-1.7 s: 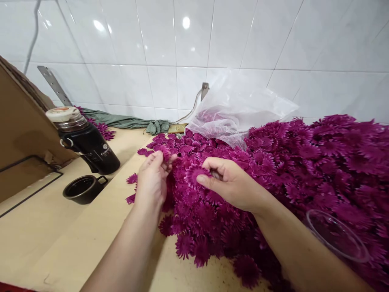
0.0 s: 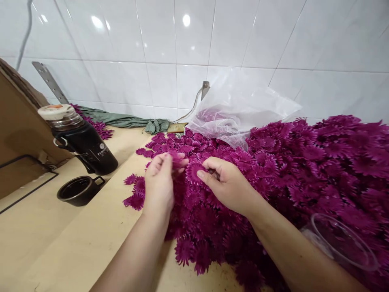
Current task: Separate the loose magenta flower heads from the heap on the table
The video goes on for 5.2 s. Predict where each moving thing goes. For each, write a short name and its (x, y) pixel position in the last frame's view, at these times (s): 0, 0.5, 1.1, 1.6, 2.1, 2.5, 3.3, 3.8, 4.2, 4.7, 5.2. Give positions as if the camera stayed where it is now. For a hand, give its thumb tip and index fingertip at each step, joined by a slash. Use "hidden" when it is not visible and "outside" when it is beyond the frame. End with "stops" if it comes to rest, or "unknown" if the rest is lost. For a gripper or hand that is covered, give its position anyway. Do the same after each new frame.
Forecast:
stack of magenta flower heads: (196, 172) (197, 166) (195, 170) (202, 165) (201, 167) (196, 171) (203, 169) (196, 170) (203, 165) (197, 170) (200, 169)
magenta flower head: hidden hidden hidden hidden hidden hidden hidden hidden (190, 156) (182, 157) hidden
left hand: (171, 153)/(170, 157) (188, 163)/(192, 157) (186, 161)/(186, 161) (191, 163)/(195, 156) (202, 168)/(200, 164) (194, 160)/(183, 161) (207, 170)/(207, 164) (196, 162)/(189, 166) (202, 163)/(195, 165) (194, 159)/(186, 164) (176, 158)/(176, 151)
right hand: (198, 172)/(208, 181) (204, 163)/(216, 177) (196, 175)/(201, 183) (207, 162)/(215, 176) (200, 166)/(206, 177) (199, 173)/(210, 181) (206, 163)/(221, 176) (198, 174)/(215, 183) (203, 168)/(216, 178) (200, 172)/(213, 182) (205, 165)/(226, 179)

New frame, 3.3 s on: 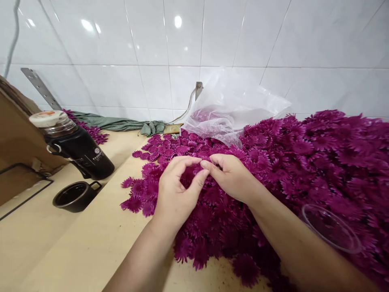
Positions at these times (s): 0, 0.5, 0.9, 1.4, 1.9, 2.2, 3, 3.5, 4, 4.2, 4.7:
stack of magenta flower heads: (198, 167) (191, 169) (197, 164) (192, 169) (194, 167) (202, 165) (191, 163) (192, 172) (183, 171) (192, 180) (199, 171)
left hand: (201, 168)/(201, 163) (190, 161)/(185, 165) (196, 161)/(190, 164) (188, 158)/(182, 164) (172, 158)/(172, 152) (205, 171)/(205, 163) (201, 163)/(193, 170) (197, 161)/(187, 183) (175, 149)/(176, 172) (160, 146)/(162, 167) (170, 155)/(168, 152)
right hand: (200, 162)/(216, 174) (193, 172)/(209, 180) (197, 167)/(210, 176) (195, 170)/(208, 180) (199, 163)/(219, 176) (197, 162)/(216, 175) (195, 166)/(197, 162) (190, 182)/(193, 170) (190, 183)/(195, 184) (189, 191)/(188, 193) (198, 168)/(202, 177)

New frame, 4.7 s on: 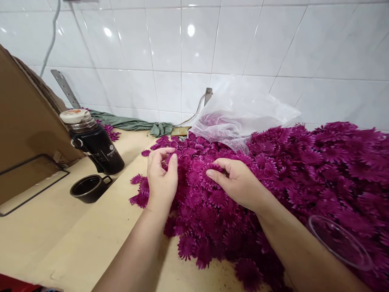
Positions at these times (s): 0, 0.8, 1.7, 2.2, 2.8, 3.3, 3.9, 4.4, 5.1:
stack of magenta flower heads: (207, 173) (202, 167) (206, 167) (197, 164) (206, 167) (212, 166) (209, 168) (208, 171) (207, 171)
left hand: (180, 155)/(178, 152) (200, 163)/(197, 169) (212, 165)/(212, 166) (204, 160)/(204, 165) (218, 170)/(210, 179) (223, 172)/(209, 189) (221, 172)/(213, 181) (212, 165)/(203, 184) (217, 172)/(209, 180)
right hand: (206, 169)/(210, 178) (199, 175)/(211, 183) (210, 166)/(208, 164) (204, 174)/(199, 159) (212, 161)/(213, 169) (222, 154)/(222, 164) (228, 158)/(223, 154) (213, 172)/(212, 175) (233, 158)/(229, 148)

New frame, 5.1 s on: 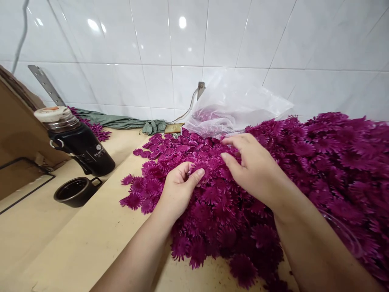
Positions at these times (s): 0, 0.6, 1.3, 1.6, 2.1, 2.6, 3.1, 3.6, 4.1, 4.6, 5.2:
stack of magenta flower heads: (199, 168) (197, 163) (206, 169) (208, 172) (199, 167) (200, 170) (204, 173) (204, 164) (206, 168) (203, 172) hidden
magenta flower head: hidden hidden (212, 154) (259, 135) hidden hidden hidden hidden hidden hidden hidden
magenta flower head: hidden hidden hidden hidden hidden hidden hidden hidden (211, 157) (238, 141) hidden
left hand: (209, 169)/(201, 178) (211, 167)/(204, 168) (218, 174)/(204, 188) (219, 175)/(213, 186) (211, 171)/(203, 185) (204, 161)/(197, 186) (213, 177)/(206, 183) (208, 166)/(198, 190) (205, 162)/(202, 188) (211, 172)/(209, 171) (197, 185)/(209, 170)
right hand: (226, 153)/(221, 144) (204, 166)/(201, 169) (211, 153)/(208, 158) (247, 136)/(244, 133) (204, 167)/(199, 159) (199, 175)/(193, 173) (218, 147)/(220, 156) (213, 160)/(213, 151) (208, 160)/(210, 160) (240, 136)/(243, 134) (206, 152)/(208, 155)

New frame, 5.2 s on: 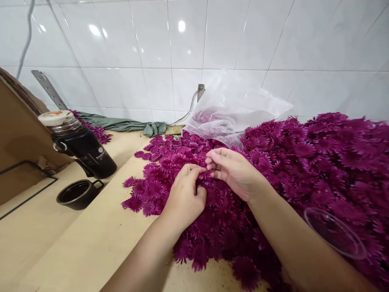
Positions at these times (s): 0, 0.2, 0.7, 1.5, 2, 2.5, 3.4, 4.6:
small clump of magenta flower heads: hidden hidden hidden hidden (187, 148) (182, 157) (180, 156) (192, 150)
left hand: (198, 187)/(209, 172) (189, 185)/(205, 169) (175, 169)/(185, 161) (182, 174)/(190, 174) (184, 161)/(186, 156) (181, 160)/(180, 158) (177, 157)/(177, 153) unknown
right hand: (206, 153)/(208, 157) (210, 157)/(208, 159) (191, 143)/(187, 144) (193, 159)/(191, 159) (188, 143)/(191, 149) (183, 156)/(184, 158) (179, 156)/(189, 164) (190, 149)/(191, 152)

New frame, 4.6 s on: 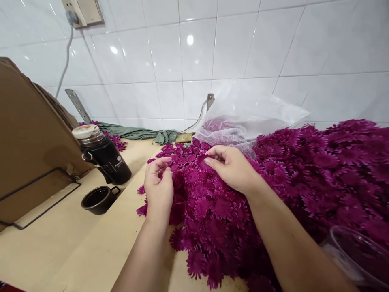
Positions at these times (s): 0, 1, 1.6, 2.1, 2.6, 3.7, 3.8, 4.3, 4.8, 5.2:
small clump of magenta flower heads: (204, 161) (196, 158) (200, 162) (197, 160) (197, 165) hidden hidden hidden hidden hidden
magenta flower head: hidden hidden hidden hidden hidden hidden hidden (212, 160) (190, 160) (212, 165)
right hand: (203, 159)/(204, 163) (200, 163)/(206, 167) (205, 164)/(209, 168) (207, 161)/(215, 167) (219, 166)/(219, 168) (228, 153)/(228, 155) (220, 156)/(224, 160) (209, 155)/(227, 164) (235, 153)/(240, 152) (215, 166)/(220, 169)

